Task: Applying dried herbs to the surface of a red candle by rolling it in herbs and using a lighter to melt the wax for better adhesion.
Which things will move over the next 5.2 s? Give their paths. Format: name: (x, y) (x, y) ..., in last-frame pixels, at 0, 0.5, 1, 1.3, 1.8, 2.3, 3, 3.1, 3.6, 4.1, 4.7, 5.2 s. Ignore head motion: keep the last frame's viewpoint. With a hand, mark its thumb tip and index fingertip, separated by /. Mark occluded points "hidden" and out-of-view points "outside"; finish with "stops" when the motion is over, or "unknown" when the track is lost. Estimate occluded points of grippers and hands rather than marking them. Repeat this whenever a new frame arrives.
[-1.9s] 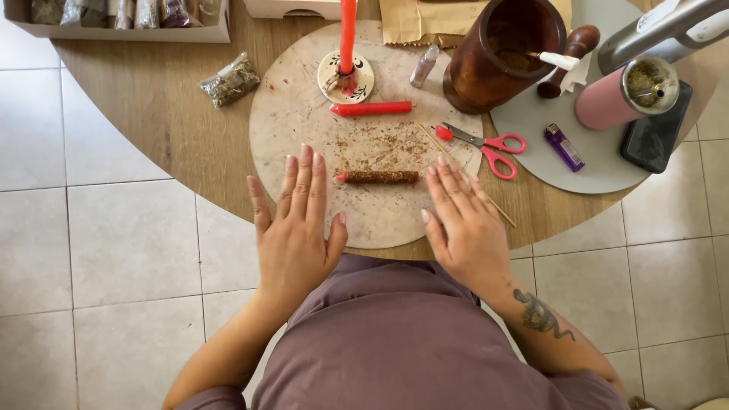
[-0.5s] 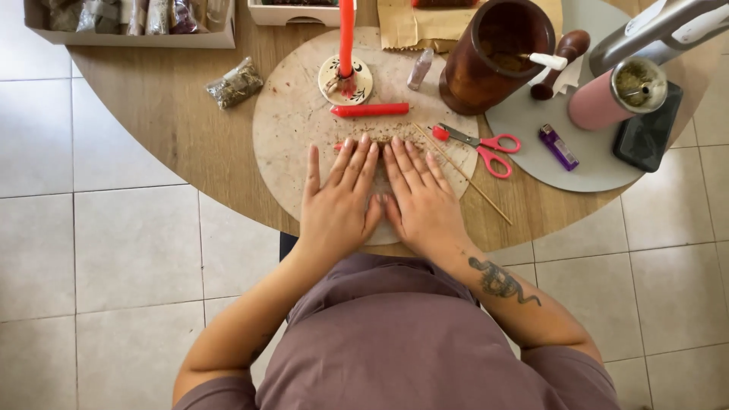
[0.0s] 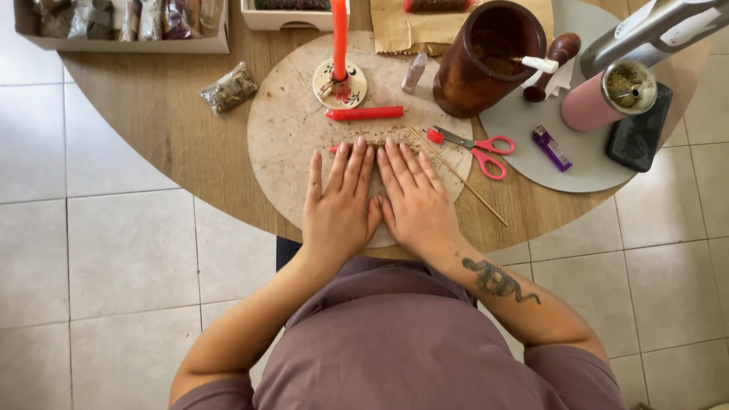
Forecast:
herb-coated red candle: (375, 148) (373, 160) (376, 168) (377, 172) (382, 147) (377, 138) (379, 147) (378, 144) (375, 149) (375, 153) (374, 156) (370, 162)
left hand: (375, 198)/(372, 149) (359, 210)/(348, 157) (375, 201)/(373, 150) (359, 191)/(359, 152) (349, 150)/(343, 103) (386, 157)/(387, 130) (379, 152)/(397, 126) (379, 156)/(398, 128) (374, 154)/(398, 138) (377, 158)/(399, 147) (371, 158)/(397, 148) (368, 154)/(392, 126)
right hand: (380, 198)/(378, 152) (402, 211)/(400, 165) (376, 199)/(374, 156) (395, 188)/(392, 159) (397, 182)/(392, 165) (385, 193)/(387, 166) (393, 179)/(382, 173) (395, 178)/(384, 171) (383, 183)/(380, 170) (377, 186)/(381, 165) (387, 186)/(378, 174) (380, 190)/(378, 174)

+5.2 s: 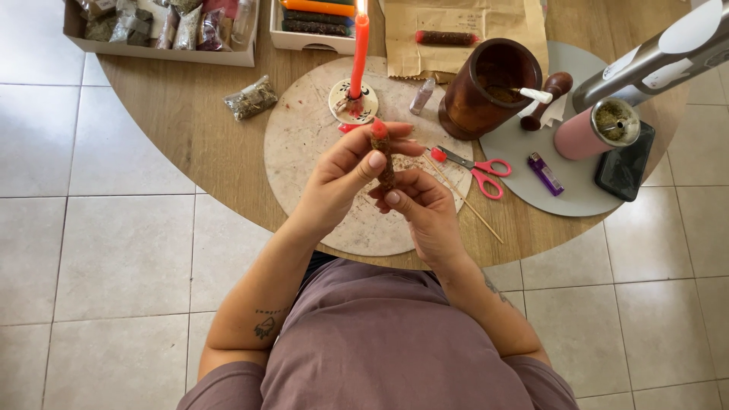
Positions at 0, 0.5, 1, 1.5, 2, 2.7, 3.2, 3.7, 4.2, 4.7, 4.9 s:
herb-coated red candle: (383, 163) (378, 166) (374, 166) (372, 172) (367, 163) (374, 165) (374, 166) (377, 165) (380, 161) (382, 152) (384, 146)
left hand: (385, 152)/(406, 130) (372, 146)/(393, 136) (362, 140)/(385, 140) (358, 138)/(382, 146) (353, 135)/(376, 138) (360, 136)/(383, 130) (364, 136)/(387, 141) (369, 143)/(397, 141) (378, 155)/(400, 158) (385, 157)/(405, 158) (388, 157)/(407, 159)
right hand: (388, 193)/(386, 179) (376, 199)/(382, 182) (377, 200)/(381, 186) (385, 200)/(373, 195) (385, 200)/(377, 188) (382, 196)/(383, 180) (389, 192)/(380, 187) (387, 194)/(380, 183) (387, 192)/(375, 178) (389, 184)/(377, 170) (398, 182)/(380, 173)

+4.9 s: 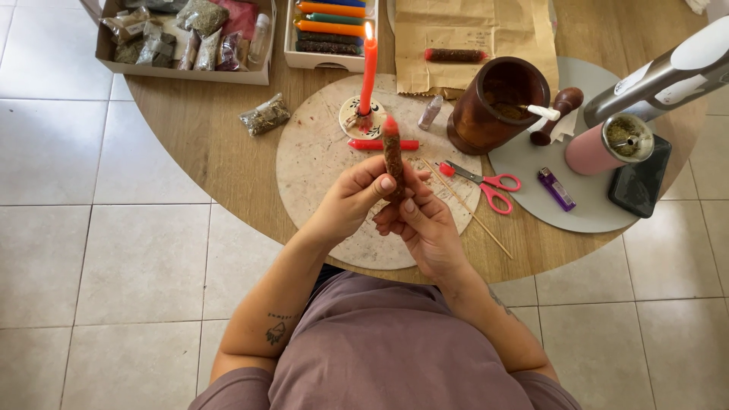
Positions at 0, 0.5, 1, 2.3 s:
herb-coated red candle: (393, 163) (396, 159) (400, 153) (421, 157)
left hand: (396, 174)/(415, 176) (401, 188)/(414, 178) (404, 187)/(420, 176) (406, 201)/(428, 209)
right hand: (407, 198)/(388, 188) (409, 200)/(399, 183) (418, 198)/(397, 197) (425, 149)/(419, 144)

